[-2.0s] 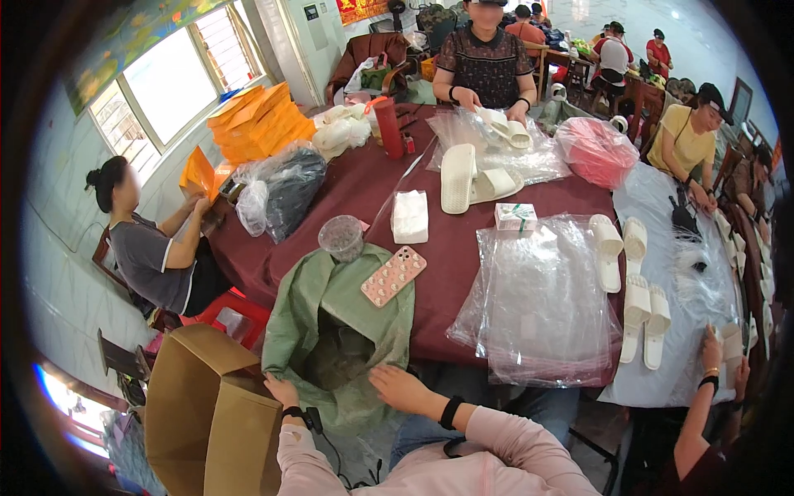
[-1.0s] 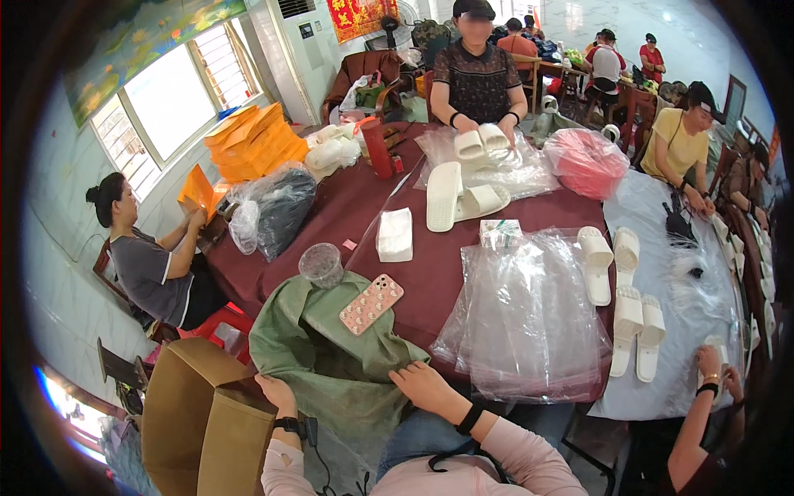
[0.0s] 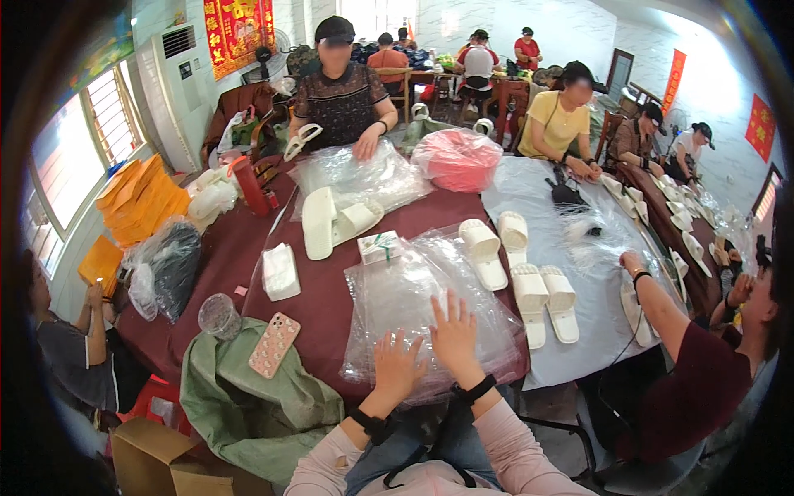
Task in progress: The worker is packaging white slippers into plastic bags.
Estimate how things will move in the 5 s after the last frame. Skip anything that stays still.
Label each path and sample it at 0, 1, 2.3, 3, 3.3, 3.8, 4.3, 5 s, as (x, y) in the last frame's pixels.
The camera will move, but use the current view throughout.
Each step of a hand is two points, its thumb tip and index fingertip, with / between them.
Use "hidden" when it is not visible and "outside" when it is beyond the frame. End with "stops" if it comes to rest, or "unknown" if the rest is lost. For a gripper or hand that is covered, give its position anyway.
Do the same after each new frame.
pair of white slippers: (543, 301) (543, 301) (543, 304) (494, 392) (468, 413) (468, 398) (478, 373) (471, 383)
left hand: (422, 362)/(417, 340) (425, 371)/(416, 341) (423, 370)/(415, 340) (422, 354)/(419, 333) (423, 341)/(424, 323) (426, 339)/(433, 325) (440, 331)/(442, 310) (445, 361)/(457, 334)
right hand: (434, 327)/(437, 301) (466, 342)/(482, 319) (527, 307)/(530, 300) (513, 412)/(501, 390) (478, 429)/(463, 414) (467, 415)/(461, 404) (460, 387)/(465, 379) (456, 398)/(456, 386)

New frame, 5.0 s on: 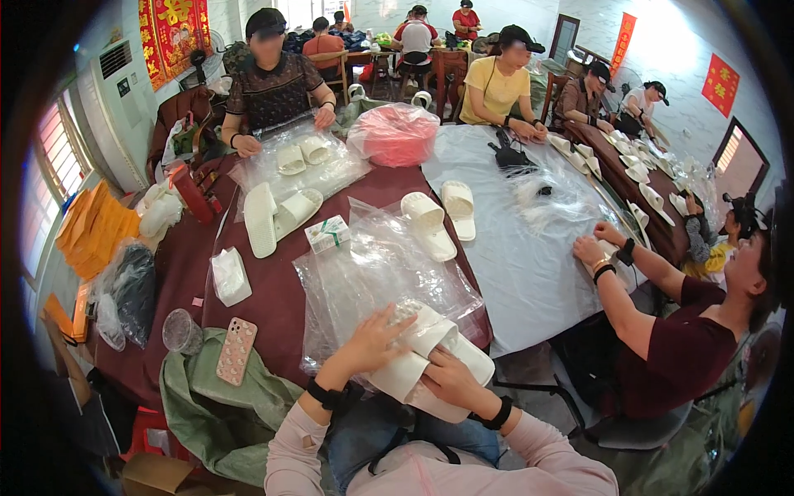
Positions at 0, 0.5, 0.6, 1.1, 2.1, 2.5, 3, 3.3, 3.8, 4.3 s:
pair of white slippers: (431, 361) (433, 371) (435, 372) (432, 372) (406, 316) (425, 308) (426, 303) (407, 311) (385, 318) (384, 327)
clear plastic bag: (395, 285) (397, 284) (400, 283) (389, 301) (401, 297) (416, 303) (423, 314) (411, 317) (392, 318) (386, 319)
left hand: (402, 341)/(410, 312) (380, 304)/(384, 301) (379, 302)/(385, 299) (391, 321)/(403, 312) (417, 339)/(433, 315) (457, 388)/(478, 368) (420, 378)/(389, 341) (410, 368)/(414, 359) (391, 355)/(400, 350) (404, 363)/(412, 361)
right hand: (421, 377)/(418, 365) (440, 387)/(429, 371) (443, 389)/(431, 373) (446, 385)/(429, 372) (399, 332)/(401, 318) (414, 323)/(421, 312) (416, 320)/(424, 313) (398, 324)/(407, 309) (418, 399)/(409, 368) (445, 386)/(466, 341)

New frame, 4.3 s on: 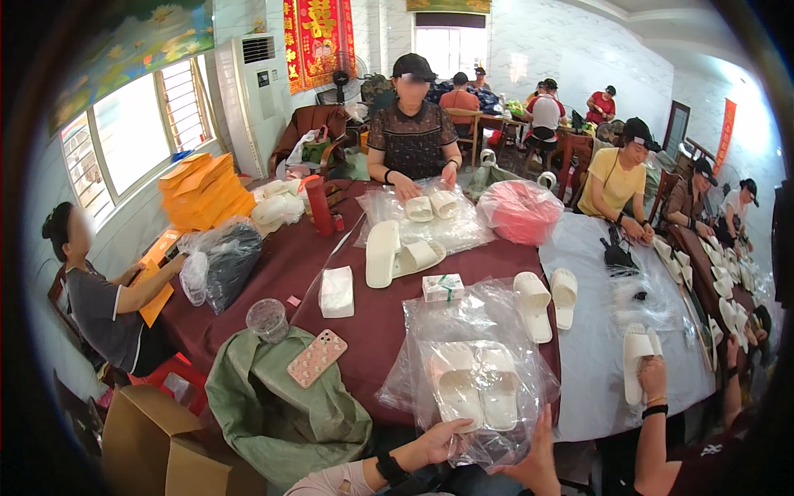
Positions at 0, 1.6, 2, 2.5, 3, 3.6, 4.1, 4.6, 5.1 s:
pair of white slippers: (474, 384) (416, 428) (281, 420) hidden hidden hidden hidden hidden hidden
pair of white slippers: (641, 361) (641, 361) (641, 361) (641, 361) (641, 361) (641, 361) (641, 361) (589, 369) (596, 368)
clear plastic bag: (478, 378) (425, 426) (290, 422) hidden hidden hidden hidden hidden hidden
left hand: (470, 422)/(477, 423) (291, 449)/(269, 438) (262, 457)/(250, 452) (257, 444)/(242, 427) (281, 415)/(272, 389) (439, 398)/(443, 385) (449, 413)/(452, 393) (448, 410)/(453, 391) (446, 404)/(452, 386)
right hand: (506, 451)/(542, 416) (478, 448)/(478, 440) (334, 427)/(330, 416) (334, 437)/(338, 399) (493, 397)/(504, 379) (509, 398)/(524, 383) (537, 395)/(547, 383) (579, 381)/(582, 372) (587, 378)/(590, 374)

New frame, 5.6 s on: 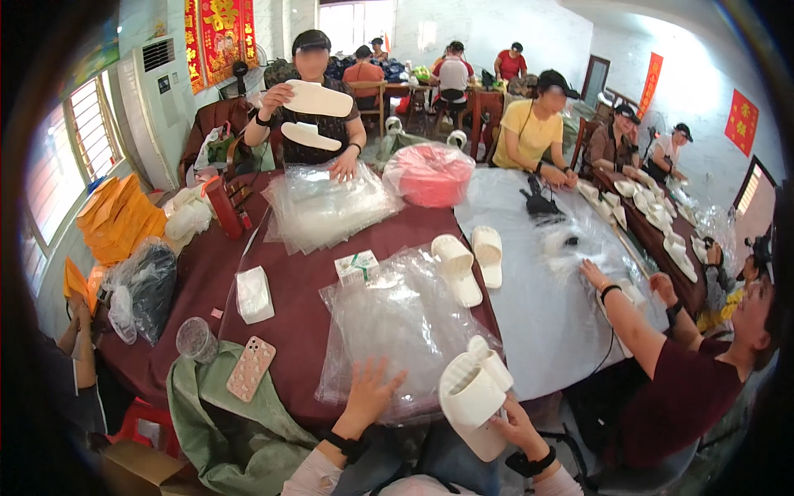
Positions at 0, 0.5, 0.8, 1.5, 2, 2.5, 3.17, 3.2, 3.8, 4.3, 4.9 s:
pair of white slippers: (476, 397) (443, 433) (441, 434) (453, 410) (470, 397) (450, 370) (435, 358) (434, 358) (435, 344) stops
clear plastic bag: (409, 332) (413, 331) (415, 329) (423, 331) (427, 334) (437, 342) (434, 349) (432, 349) stops
left hand: (398, 390)/(405, 372) (404, 391)/(408, 372) (403, 383)/(411, 365) (422, 388)/(434, 367) (429, 394)/(441, 373) (446, 418)/(466, 397) (399, 393)/(396, 368) (399, 391)/(395, 367) (395, 383)/(397, 370) (406, 393)/(400, 373) (406, 393)/(400, 373)
right hand: (489, 419)/(487, 394) (463, 455)/(448, 434) (456, 451)/(445, 428) (452, 433)/(448, 421) (461, 414)/(461, 402) (440, 392)/(448, 383) (416, 368)/(424, 354) (415, 372)/(424, 353) (414, 390)/(419, 364) (434, 394)/(447, 364) (444, 393)/(458, 366)

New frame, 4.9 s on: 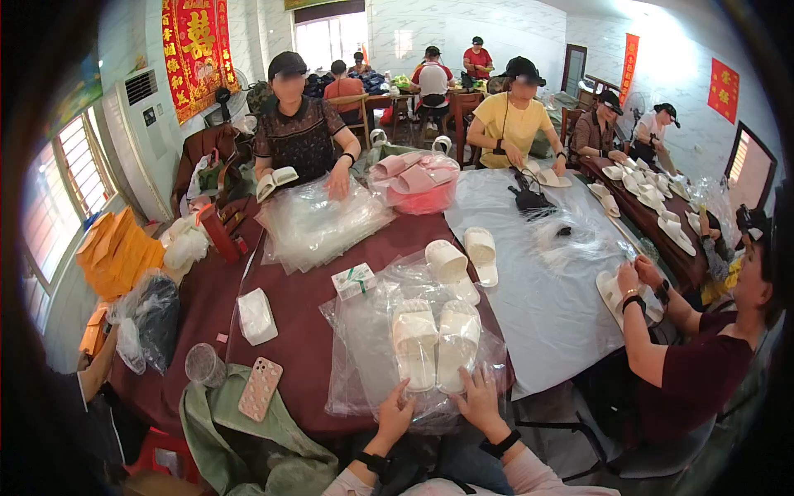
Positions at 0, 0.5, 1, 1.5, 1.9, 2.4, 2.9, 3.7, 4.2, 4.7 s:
pair of white slippers: (435, 343) (434, 337) (434, 337) (434, 337) (434, 337) (434, 337) (434, 337) (435, 361) (446, 349) (394, 375)
clear plastic bag: (435, 348) (438, 351) (439, 350) (439, 347) (437, 344) (437, 343) (438, 341) (440, 365) (452, 357) (423, 379)
left hand: (414, 400)/(407, 381) (413, 400)/(407, 381) (413, 401)/(407, 381) (415, 400)/(408, 380) (414, 400)/(407, 381) (415, 402)/(409, 383) (415, 400)/(409, 381) (446, 410)/(453, 395) (324, 423)/(322, 418) (301, 458)/(298, 464)
right hand: (452, 397)/(463, 368) (428, 395)/(431, 386) (426, 396)/(432, 394) (420, 396)/(427, 385) (419, 390)/(426, 375) (445, 393)/(452, 379) (423, 440)/(419, 416) (464, 392)/(467, 358) (481, 377)/(483, 357) (476, 403)/(473, 386)

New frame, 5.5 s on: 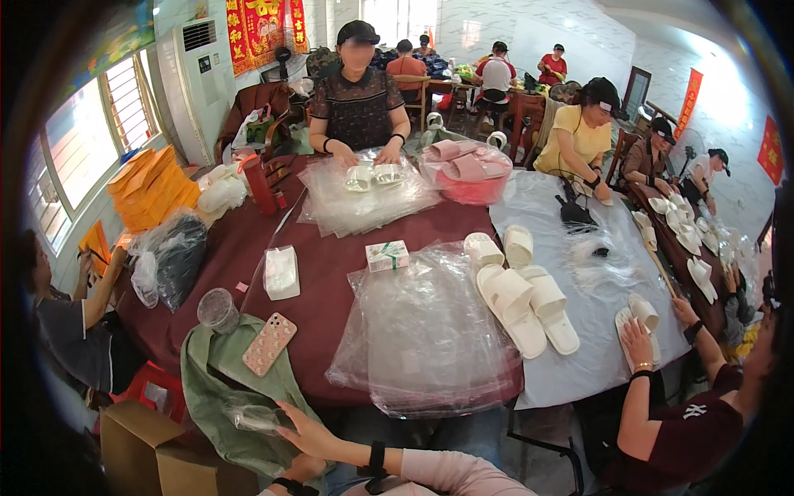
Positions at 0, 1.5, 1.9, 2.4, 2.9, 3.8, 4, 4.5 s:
green woven sack: (246, 397) (255, 400) (256, 405) (252, 404) (300, 387) stops
pair of white slippers: (254, 418) (276, 431) (276, 431) hidden hidden hidden hidden hidden
clear plastic bag: (258, 419) (276, 431) (276, 431) hidden hidden hidden hidden hidden
left hand: (317, 447)/(317, 442) (249, 426)/(232, 413) (219, 447)/(200, 440) (244, 396)/(225, 379) (402, 375)/(397, 350) stops
right hand: (279, 429)/(277, 401) (412, 370)/(424, 347) (401, 373)/(413, 349) (403, 373)/(416, 350) (400, 375)/(411, 351) outside outside outside

